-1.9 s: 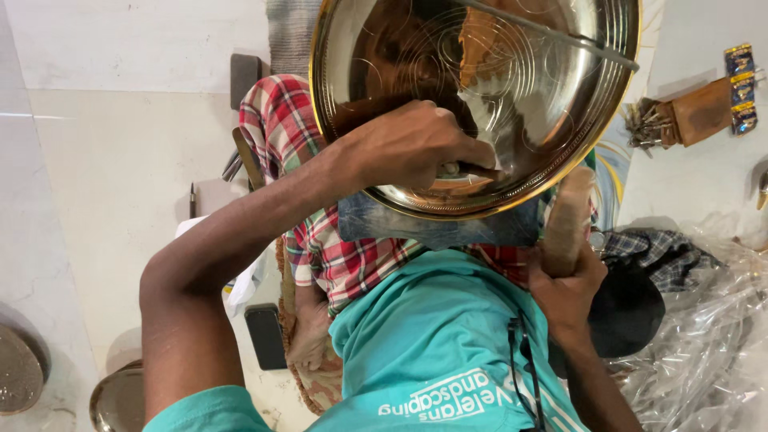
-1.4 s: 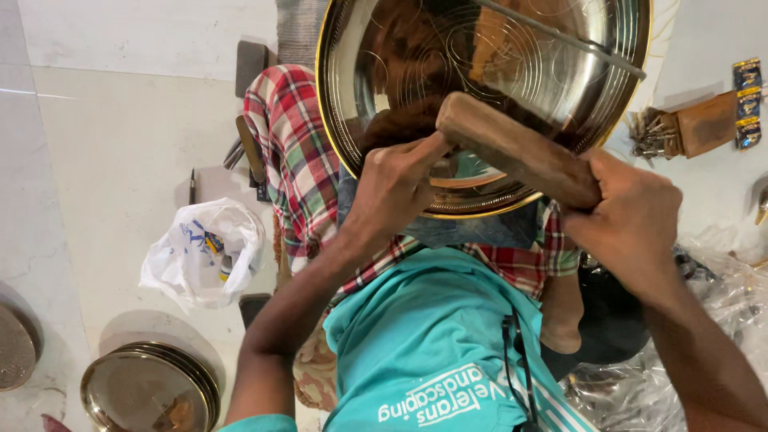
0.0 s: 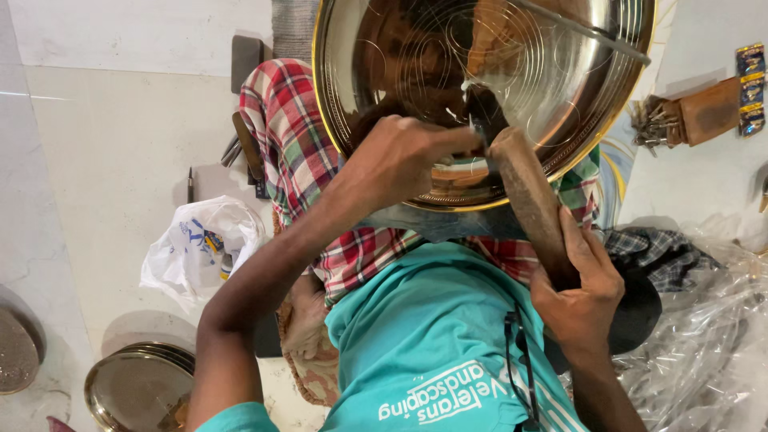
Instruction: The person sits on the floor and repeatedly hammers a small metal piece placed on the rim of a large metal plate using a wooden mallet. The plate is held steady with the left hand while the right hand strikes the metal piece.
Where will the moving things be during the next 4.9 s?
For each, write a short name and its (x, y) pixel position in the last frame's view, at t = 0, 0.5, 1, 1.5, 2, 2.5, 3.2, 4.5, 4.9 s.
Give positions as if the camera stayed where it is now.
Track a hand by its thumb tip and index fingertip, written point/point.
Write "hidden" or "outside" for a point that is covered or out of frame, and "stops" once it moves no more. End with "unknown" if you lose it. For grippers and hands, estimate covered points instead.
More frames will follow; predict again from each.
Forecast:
wooden mallet stick: (540, 218) (535, 224) (563, 221) (532, 162) (500, 126) (499, 133) (561, 195) (549, 174) (533, 115)
small metal chisel: (473, 150) (483, 149) (478, 155) (439, 142) hidden hidden (461, 149) (460, 142) (431, 133)
left hand: (426, 153)/(473, 140) (429, 135)/(484, 133) (423, 143)/(490, 138) (422, 158)/(445, 130) (415, 166)/(414, 136) (410, 169)/(411, 128) (429, 160)/(461, 138) (422, 148)/(463, 124) (413, 173)/(420, 122)
right hand: (546, 262)/(571, 212) (520, 269)/(554, 221) (527, 254)/(559, 213) (566, 214)/(584, 154) (587, 185)/(525, 108) (577, 171)/(525, 106) (557, 234)/(588, 180) (554, 219)/(577, 161) (576, 181)/(551, 98)

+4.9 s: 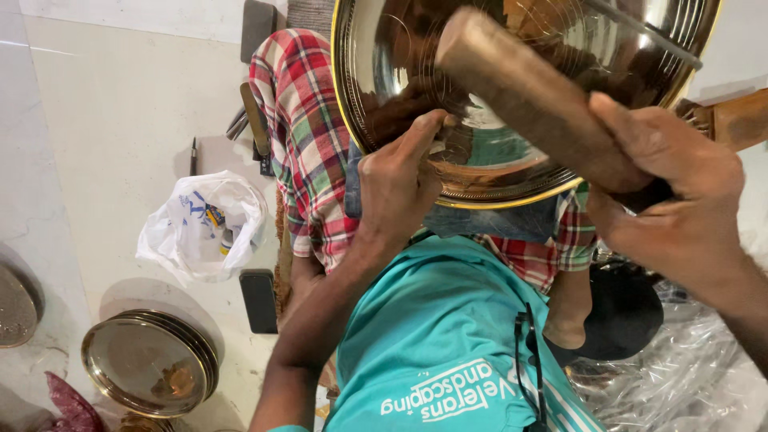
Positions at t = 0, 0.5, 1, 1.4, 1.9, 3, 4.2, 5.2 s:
wooden mallet stick: (558, 114) (507, 122) (547, 116) (571, 173) (554, 239) (547, 124) (492, 127) (545, 160)
small metal chisel: (446, 124) (447, 126) (447, 129) (468, 142) (478, 173) (451, 126) hidden hidden
left hand: (423, 163)/(437, 111) (424, 159)/(413, 124) (418, 165)/(439, 123) (438, 168)/(464, 131) (466, 176)/(495, 162) (417, 170)/(444, 118) (425, 160)/(421, 146) (426, 180)/(445, 147)
right hand: (594, 187)/(580, 97) (597, 174)/(520, 88) (599, 193)/(562, 117) (573, 236)/(591, 171) (540, 268)/(575, 232) (586, 193)/(570, 107) (581, 191)/(512, 105) (601, 213)/(590, 126)

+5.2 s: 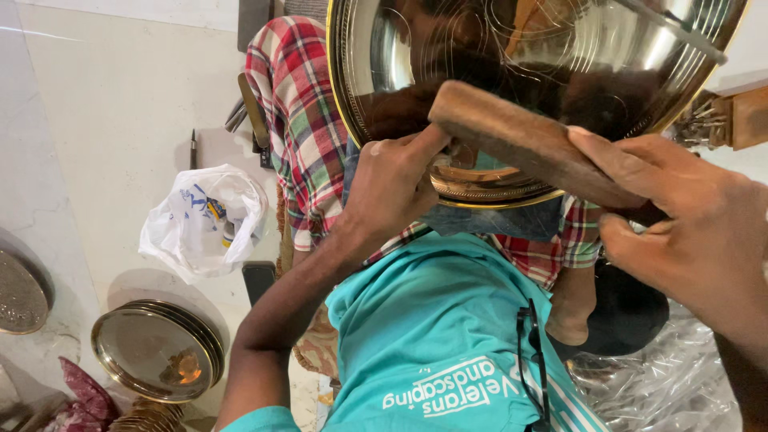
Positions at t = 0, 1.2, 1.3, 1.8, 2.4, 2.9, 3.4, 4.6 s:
wooden mallet stick: (552, 156) (576, 217) (571, 190) (528, 96) (503, 117) (487, 121) (509, 92) (589, 254)
small metal chisel: hidden (425, 136) (426, 133) (423, 135) (413, 149) (425, 146) (436, 144) (485, 189)
left hand: (429, 175)/(448, 141) (416, 151)/(432, 112) (417, 163)/(427, 124) (414, 174)/(420, 128) (425, 167)/(408, 134) (430, 172)/(418, 152) (429, 180)/(437, 138) (438, 181)/(500, 184)
right hand: (609, 212)/(601, 122) (549, 259)/(590, 210) (554, 237)/(594, 182) (613, 181)/(560, 91) (595, 174)/(529, 88) (569, 173)/(493, 78) (583, 168)/(546, 65) (547, 275)/(577, 243)

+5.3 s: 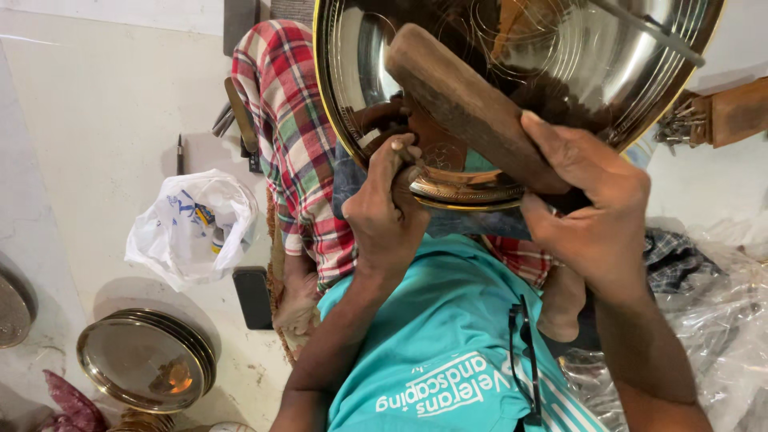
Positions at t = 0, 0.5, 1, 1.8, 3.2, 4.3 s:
wooden mallet stick: (494, 122) (475, 128) (561, 144) (541, 249) (495, 105) (564, 210)
small metal chisel: (401, 149) (415, 147) (432, 145) (477, 184) (411, 147) (470, 164)
left hand: (409, 170)/(401, 135) (418, 177)/(404, 155) (436, 162)/(443, 126) (444, 187)/(485, 178) (407, 163)/(407, 135) (427, 180)/(479, 153)
right hand: (537, 196)/(540, 118) (556, 191)/(486, 101) (551, 214)/(579, 136) (525, 278)/(564, 248) (554, 176)/(539, 86) (549, 255)/(577, 201)

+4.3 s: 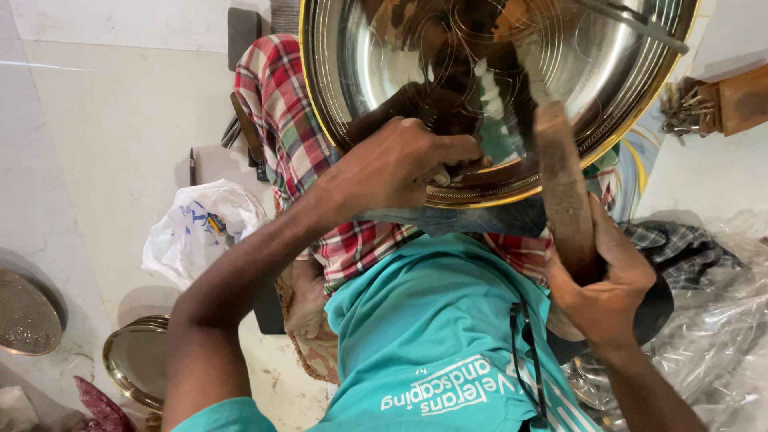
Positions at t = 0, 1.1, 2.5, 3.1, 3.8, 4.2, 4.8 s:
wooden mallet stick: (569, 206) (566, 247) (483, 118) (514, 136) (587, 202) (549, 221) (552, 234)
small metal chisel: (470, 164) (484, 185) (420, 158) (435, 163) (475, 163) (483, 159) (488, 176)
left hand: (428, 181)/(478, 153) (446, 176)/(504, 177) (415, 172)/(413, 148) (425, 177)/(431, 149) (437, 175)/(497, 143) (437, 159)/(496, 145) (452, 168)/(508, 169)
right hand: (555, 253)/(581, 197) (540, 274)/(578, 242) (545, 177)/(503, 88) (562, 176)/(503, 97) (557, 241)/(587, 190) (541, 261)/(571, 212) (534, 264)/(568, 227)

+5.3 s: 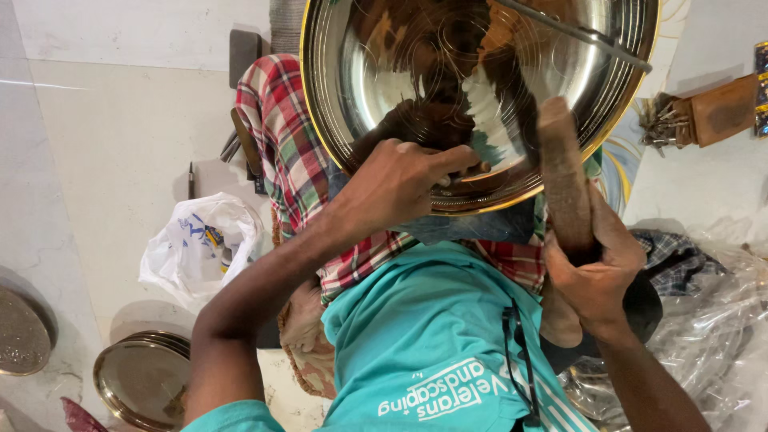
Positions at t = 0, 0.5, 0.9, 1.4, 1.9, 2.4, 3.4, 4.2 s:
wooden mallet stick: (568, 198) (532, 150) (486, 130) (505, 124) (607, 120) (535, 215) (564, 246) (582, 118)
small metal chisel: (470, 170) (426, 154) (422, 163) (436, 161) (453, 159) (457, 176) (485, 192) (450, 159)
left hand: (419, 179)/(468, 159) (412, 184)/(423, 144) (423, 184)/(414, 155) (424, 185)/(432, 161) (421, 200)/(451, 156) (425, 195)/(478, 162) (442, 175)/(499, 178) (424, 191)/(445, 145)
right hand: (551, 235)/(576, 181) (585, 194)/(539, 120) (539, 177)/(483, 104) (564, 183)/(509, 99) (583, 190)/(615, 105) (553, 254)/(573, 200) (540, 276)/(574, 239) (590, 195)/(596, 109)

